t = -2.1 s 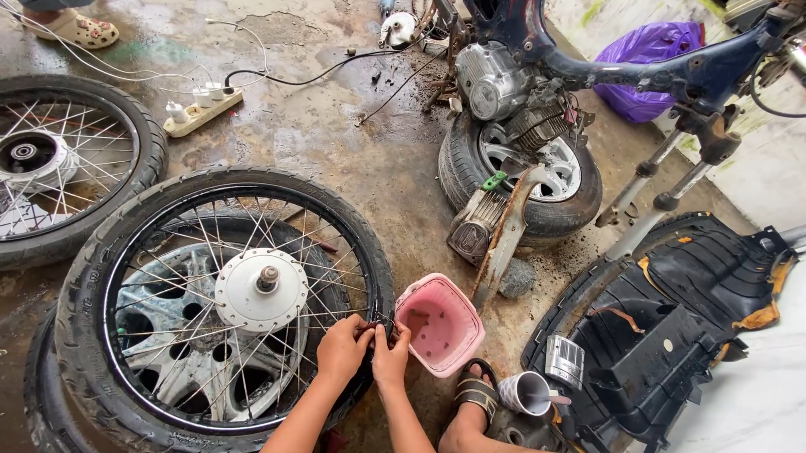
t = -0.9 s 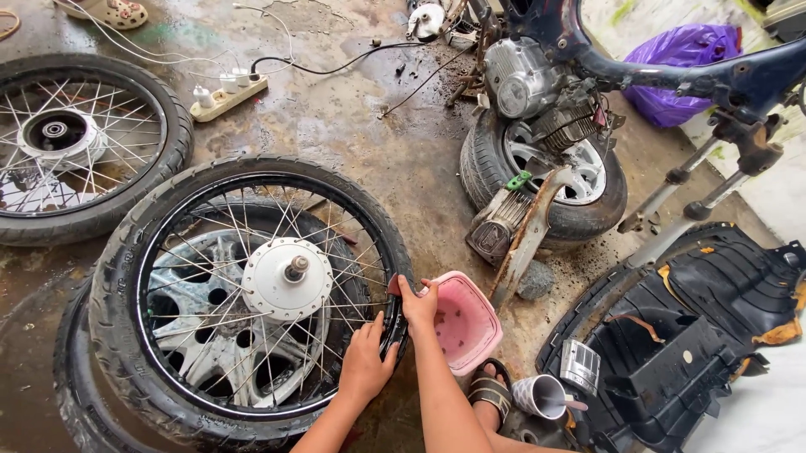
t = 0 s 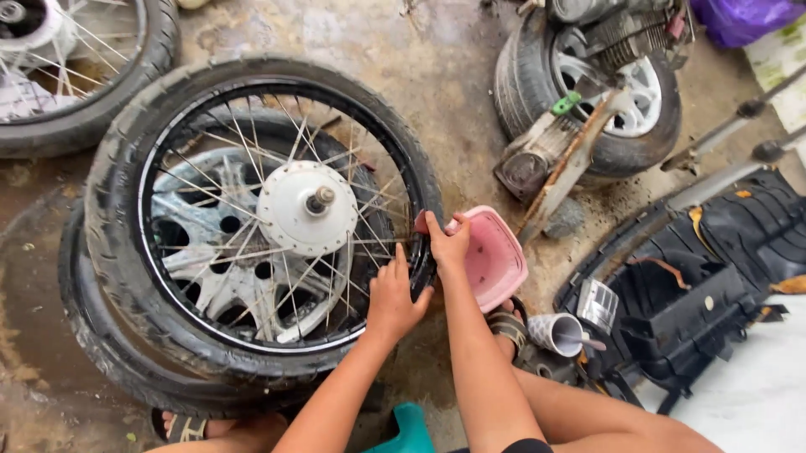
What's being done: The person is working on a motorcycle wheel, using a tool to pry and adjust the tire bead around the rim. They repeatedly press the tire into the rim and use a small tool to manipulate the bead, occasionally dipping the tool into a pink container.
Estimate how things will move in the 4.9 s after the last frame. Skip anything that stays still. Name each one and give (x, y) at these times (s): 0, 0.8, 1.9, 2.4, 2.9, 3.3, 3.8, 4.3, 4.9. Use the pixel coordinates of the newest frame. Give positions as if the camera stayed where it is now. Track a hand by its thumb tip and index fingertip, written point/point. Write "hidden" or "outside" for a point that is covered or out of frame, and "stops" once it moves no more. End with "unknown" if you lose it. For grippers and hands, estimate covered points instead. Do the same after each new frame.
small reddish-brown sandpaper piece: (422, 223) (423, 231) (417, 257) (421, 245) (419, 224) (419, 216) (420, 217) (420, 237) (422, 248)
left hand: (429, 289)/(398, 245) (426, 297)/(395, 246) (426, 309)/(400, 249) (432, 303)/(401, 240) stops
right hand: (428, 211)/(455, 214) (428, 222)/(456, 223) (425, 247)/(441, 247) (428, 234)/(448, 235) (423, 214)/(443, 215) (427, 206)/(447, 206) (429, 207)/(448, 206) (424, 224)/(453, 221) (429, 233)/(455, 233)

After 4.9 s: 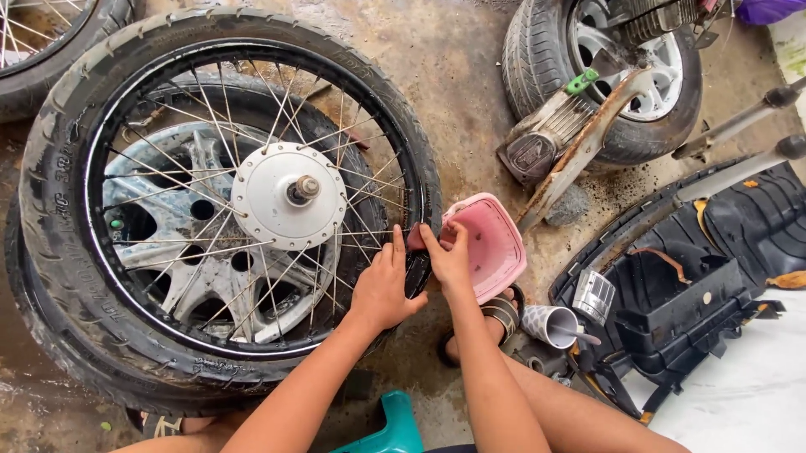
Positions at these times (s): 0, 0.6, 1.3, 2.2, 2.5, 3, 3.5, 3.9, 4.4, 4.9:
small reddish-brown sandpaper piece: (416, 238) (418, 210) (408, 206) (411, 244) (397, 243) stops
left hand: (424, 297)/(397, 228) (427, 299)/(398, 229) (427, 300)/(396, 229) (421, 284)/(403, 231) (402, 266)/(389, 232) stops
right hand: (424, 223)/(452, 222) (422, 199)/(456, 203) (417, 194)/(450, 194) (423, 248)/(429, 246) (418, 250)/(431, 235) (430, 246)/(430, 245) (429, 266)/(431, 246) (423, 256)/(421, 253) (444, 262)/(442, 261) (427, 247)/(426, 236)

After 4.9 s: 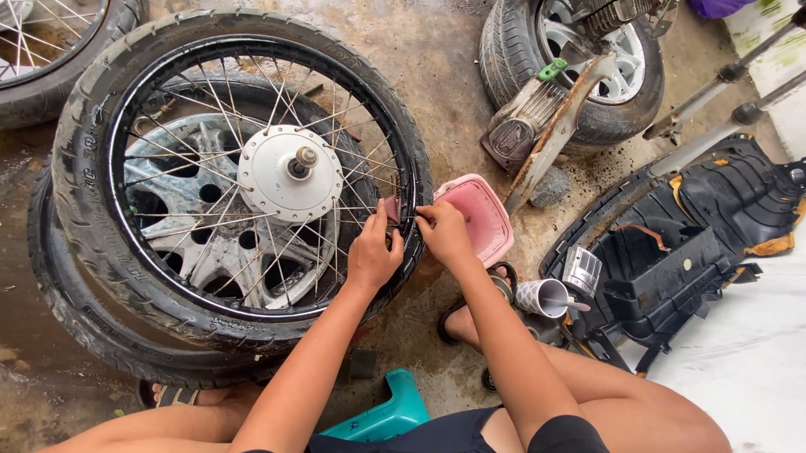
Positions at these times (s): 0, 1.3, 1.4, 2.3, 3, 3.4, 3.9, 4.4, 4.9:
small reddish-brown sandpaper piece: (392, 208) (390, 208) (390, 206) (390, 205) (389, 207) (386, 210) (384, 220) (357, 289) (350, 279)
left hand: (395, 234)/(383, 200) (392, 233)/(382, 200) (389, 232)/(382, 199) (384, 232)/(382, 198) (383, 228)/(380, 199) (379, 227)/(378, 203) (388, 233)/(382, 213) (369, 334)/(355, 279) (358, 333)/(349, 273)
right hand: (418, 218)/(417, 208) (412, 237)/(413, 222) (409, 242)/(410, 227) (413, 268)/(410, 270) (402, 249)/(404, 246) (402, 269)/(400, 272) (408, 271)/(408, 268) (390, 267)/(393, 266) (392, 301)/(391, 307)

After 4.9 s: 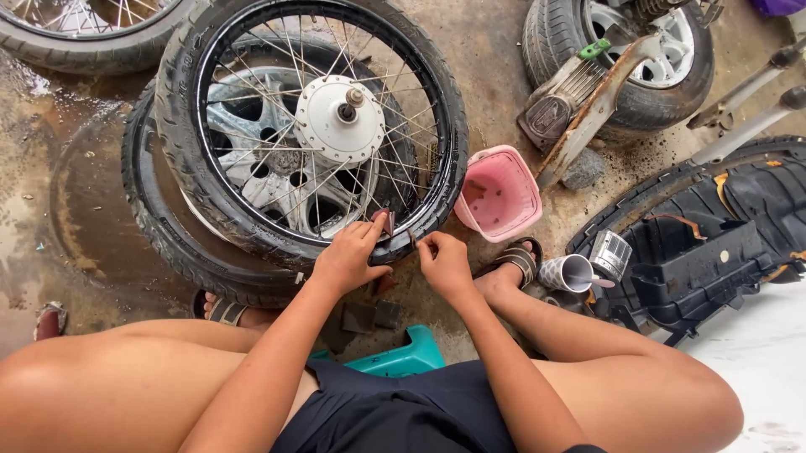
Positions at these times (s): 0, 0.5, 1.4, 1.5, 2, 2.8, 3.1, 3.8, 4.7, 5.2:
small reddish-brown sandpaper piece: (384, 221) (385, 217) (413, 203) (416, 199) (416, 194) (433, 192) (445, 166) (436, 188) (439, 186) (421, 206)
spoked motorcycle wheel with black rim and white hub: (325, 126) (324, 126) (324, 123) (324, 120) (323, 118) (326, 119) (319, 121) (329, 119) (336, 119) (339, 117)
left hand: (387, 272)/(383, 215) (397, 274)/(383, 209) (408, 215)/(410, 190) (410, 210)/(413, 185) (416, 201)/(416, 188) (436, 196)/(426, 193) (450, 169)/(439, 169) (441, 193)/(428, 193) (439, 194)/(434, 188) (422, 211)/(416, 208)
right hand: (421, 243)/(419, 249) (457, 279)/(456, 284) (442, 250)/(445, 250) (449, 251)/(450, 246) (483, 205)/(483, 209) (470, 138)/(458, 152) (479, 144)/(464, 155) (464, 140)/(465, 163) (467, 148)/(466, 168) (466, 147)/(465, 168)

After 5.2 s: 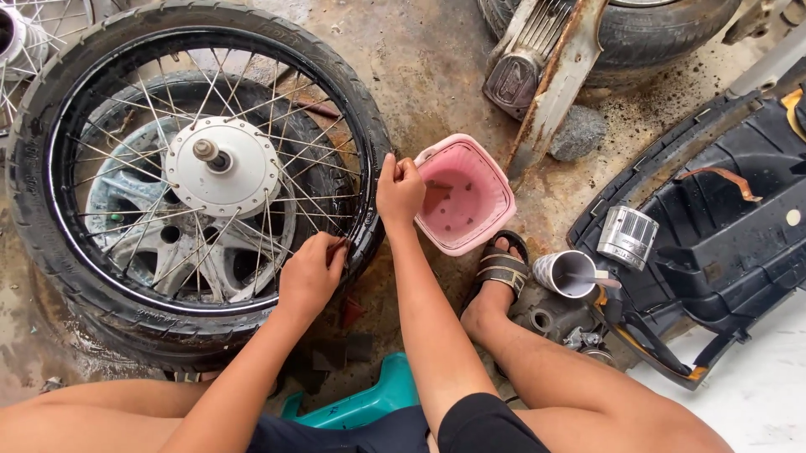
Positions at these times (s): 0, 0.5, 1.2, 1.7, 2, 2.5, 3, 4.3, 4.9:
small reddish-brown sandpaper piece: (340, 243) (368, 182) (368, 184) (334, 255) (329, 255) (318, 255) (323, 229) hidden hidden
spoked motorcycle wheel with black rim and white hub: (208, 171) (207, 172) (206, 171) (206, 177) (204, 174) (199, 177) (190, 182) (206, 180) (209, 179)
left hand: (342, 249)/(336, 246) (369, 190)/(363, 186) (369, 191)/(362, 187) (334, 262)/(328, 257) (345, 219)/(340, 215) (322, 256)/(325, 232) (332, 245)/(327, 231) (348, 301)/(304, 235) (356, 292)/(312, 227)
right hand: (388, 158)/(393, 183) (387, 159)/(392, 183) (387, 161)/(392, 185) (386, 161)/(392, 185) (386, 161)/(393, 185) (386, 163)/(392, 185) (311, 224)/(326, 218) (377, 250)/(357, 224) (367, 221)/(362, 190)

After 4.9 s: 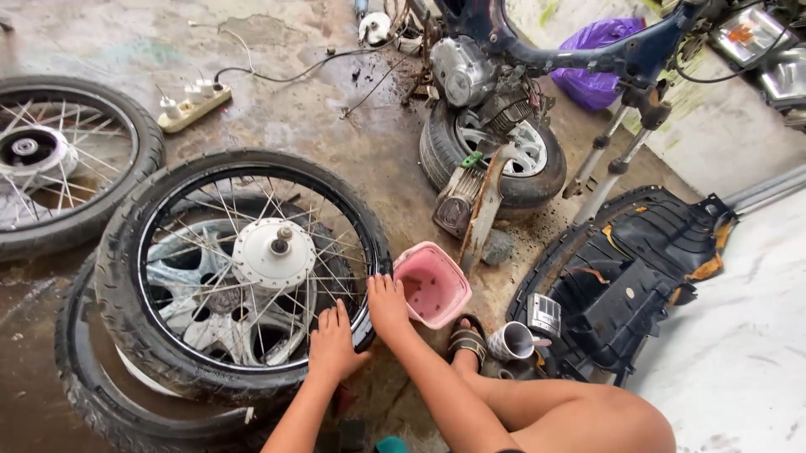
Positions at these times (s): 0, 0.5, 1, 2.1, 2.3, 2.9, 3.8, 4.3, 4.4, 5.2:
left hand: (371, 355)/(338, 300) (373, 353)/(343, 301) (367, 345)/(335, 294) (370, 349)/(339, 299) (371, 350)/(339, 298) (355, 373)/(338, 305) stops
right hand: (375, 299)/(371, 275) (385, 310)/(372, 277) (387, 300)/(367, 279) (398, 297)/(376, 276) (392, 314)/(366, 295) (397, 315)/(368, 289) (378, 313)/(365, 297) (378, 298)/(370, 286) (369, 322)/(359, 311) (366, 332)/(355, 320)

